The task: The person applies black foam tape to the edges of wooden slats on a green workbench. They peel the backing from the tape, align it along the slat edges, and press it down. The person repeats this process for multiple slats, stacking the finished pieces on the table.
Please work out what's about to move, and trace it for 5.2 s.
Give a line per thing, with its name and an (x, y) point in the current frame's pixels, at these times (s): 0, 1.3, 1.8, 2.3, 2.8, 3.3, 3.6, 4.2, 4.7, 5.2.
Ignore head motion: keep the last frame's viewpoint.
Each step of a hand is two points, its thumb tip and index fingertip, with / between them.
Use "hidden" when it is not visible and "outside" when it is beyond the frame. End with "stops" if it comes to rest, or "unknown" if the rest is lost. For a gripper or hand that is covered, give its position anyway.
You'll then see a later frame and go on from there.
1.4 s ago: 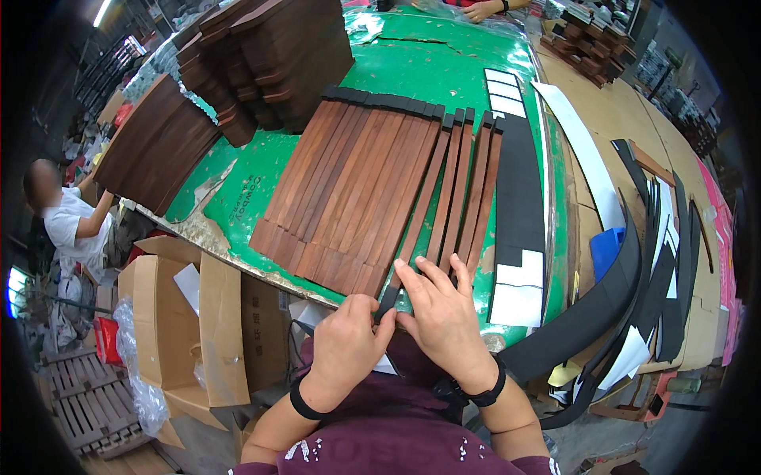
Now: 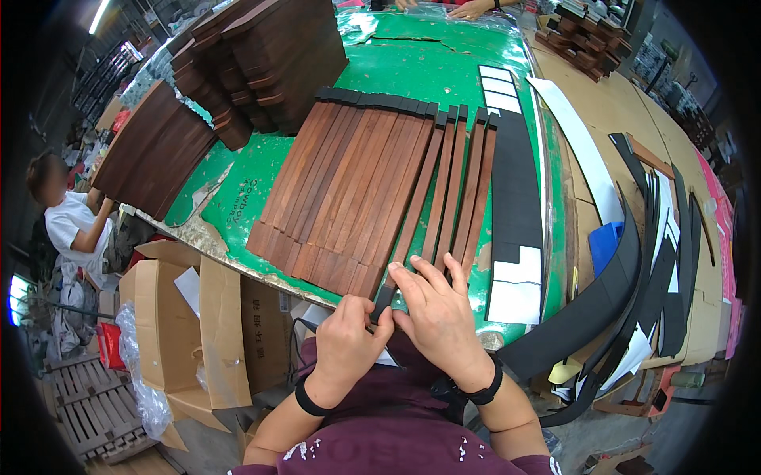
right hand: (396, 311)/(395, 265) (396, 314)/(394, 267) (396, 312)/(394, 266) (396, 311)/(394, 266) (397, 311)/(387, 276) (398, 312)/(391, 275) (397, 311)/(394, 264) (397, 310)/(397, 258) (396, 311)/(396, 261) (396, 309)/(381, 276)

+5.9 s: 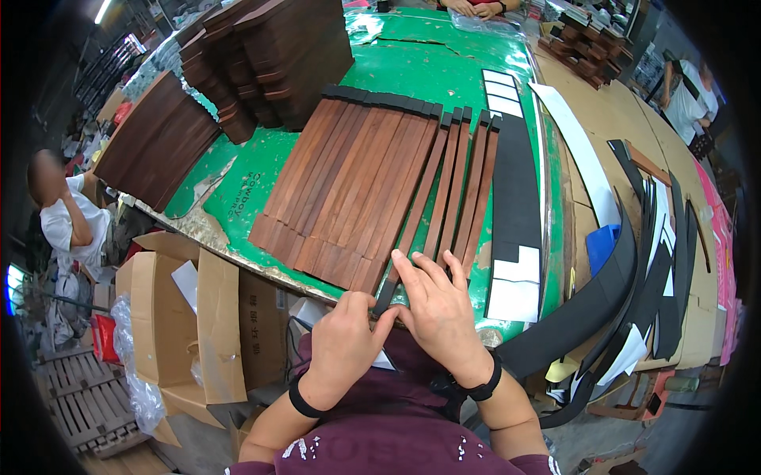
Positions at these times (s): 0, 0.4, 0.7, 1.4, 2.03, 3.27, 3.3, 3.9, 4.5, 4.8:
left hand: (393, 314)/(368, 305) (388, 309)/(366, 309) (380, 302)/(359, 303) (387, 307)/(367, 309) (388, 308)/(369, 308) (393, 315)/(373, 312) (393, 315)/(373, 312) (389, 303)/(370, 303) stops
right hand: (398, 307)/(396, 255) (397, 307)/(396, 255) (396, 308)/(395, 256) (397, 306)/(395, 258) (397, 306)/(395, 259) (400, 305)/(389, 268) (401, 305)/(389, 267) (398, 305)/(392, 256) stops

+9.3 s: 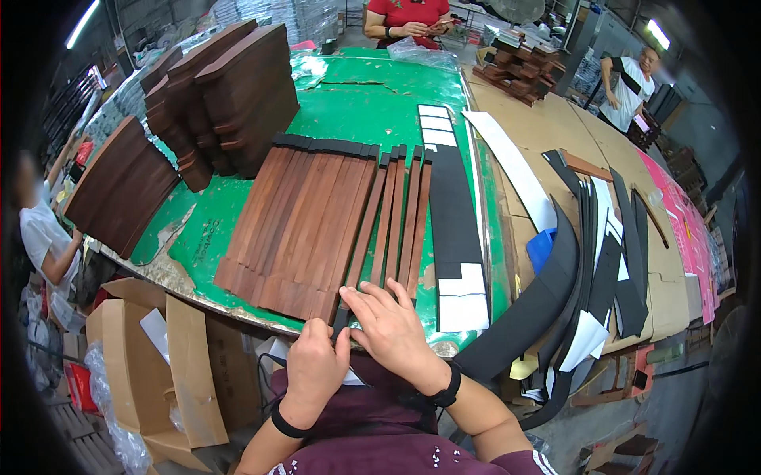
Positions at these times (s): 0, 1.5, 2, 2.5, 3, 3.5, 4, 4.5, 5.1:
small black foam tape piece: (340, 322) (337, 329) (345, 333) (357, 322) stops
left hand: (347, 333)/(329, 335) (341, 337)/(322, 336) (348, 343)/(336, 336) (346, 360)/(341, 356) (337, 367)/(328, 367) (344, 372)/(337, 365) (349, 377)/(344, 367) (348, 378)/(342, 369) (353, 382)/(345, 377)
right hand: (351, 331)/(345, 290) (339, 333)/(330, 296) (347, 336)/(343, 298) (362, 339)/(364, 280) (479, 229)/(495, 205) (366, 342)/(364, 315) (364, 337)/(362, 308) (366, 333)/(375, 295) (379, 346)/(410, 280)

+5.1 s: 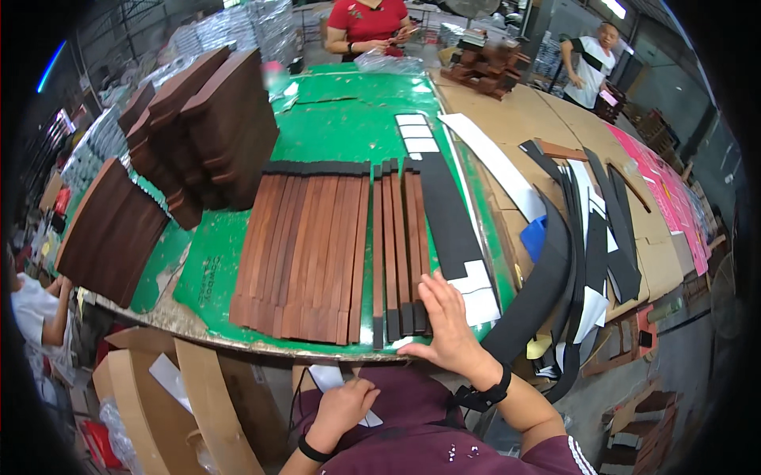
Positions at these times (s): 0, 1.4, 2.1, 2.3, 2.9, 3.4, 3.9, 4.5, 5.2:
short foam tape sheet with white backing: (335, 386) (335, 386) (335, 386) (335, 386) (335, 386) (335, 386) (335, 386) (348, 390) (318, 387)
left hand: (378, 392)/(369, 388) (379, 352)/(370, 344) (376, 352)/(370, 347) (380, 352)/(365, 344) (379, 349)/(365, 352) (378, 347)/(364, 351) (376, 358)/(361, 352) (335, 351)/(323, 343) (302, 369)/(299, 369)
right hand: (400, 352)/(420, 285) (389, 348)/(386, 309) (386, 351)/(373, 320) (384, 352)/(372, 319) (379, 348)/(372, 318) (378, 348)/(369, 318) (384, 349)/(375, 323) (356, 396)/(339, 368) (345, 392)/(332, 368)

